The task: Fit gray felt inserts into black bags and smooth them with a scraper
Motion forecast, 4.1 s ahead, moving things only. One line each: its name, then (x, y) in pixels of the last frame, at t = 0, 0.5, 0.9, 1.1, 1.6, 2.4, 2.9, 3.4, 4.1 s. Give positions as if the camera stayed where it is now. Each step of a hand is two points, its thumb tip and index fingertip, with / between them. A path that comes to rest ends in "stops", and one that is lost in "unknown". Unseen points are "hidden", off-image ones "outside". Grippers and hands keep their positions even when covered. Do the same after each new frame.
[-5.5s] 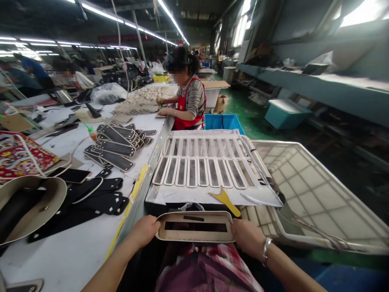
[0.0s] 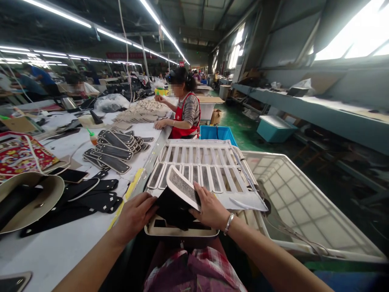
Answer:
black bag with beige lining: (181, 230) (180, 229) (175, 227) (174, 229) (174, 230) (176, 221) (180, 219) stops
gray felt insert with white border: (181, 195) (185, 206) (173, 213) (176, 217) (175, 221) (173, 222) (188, 222) (189, 220) (181, 220)
left hand: (156, 205)/(158, 200) (162, 219)/(164, 207) (152, 224)/(147, 213) (150, 223)/(150, 215) (148, 223)/(151, 215) (150, 222)/(155, 206) (180, 229)/(178, 224) (183, 231)/(199, 226) (190, 240)/(198, 224)
right hand: (193, 211)/(194, 182) (200, 219)/(195, 190) (191, 227)/(177, 201) (194, 231)/(180, 208) (192, 234)/(178, 211) (187, 240)/(176, 213) (195, 215)/(191, 199) (215, 228)/(206, 218) (215, 222)/(206, 213)

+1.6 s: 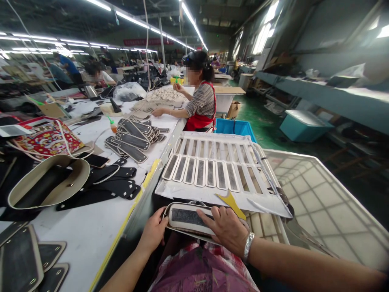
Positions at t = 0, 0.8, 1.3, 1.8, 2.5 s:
black bag with beige lining: (194, 228) (197, 220) stops
gray felt insert with white border: (194, 218) (192, 219) (208, 222) (209, 220) (200, 218)
left hand: (167, 217)/(168, 208) (169, 216)/(174, 200) (199, 227)/(197, 222) (202, 229)/(220, 227) (210, 240)/(218, 224)
right hand: (211, 234)/(198, 209) (206, 240)/(195, 210) (217, 216)/(212, 198) (237, 232)/(226, 219) (238, 225)/(226, 213)

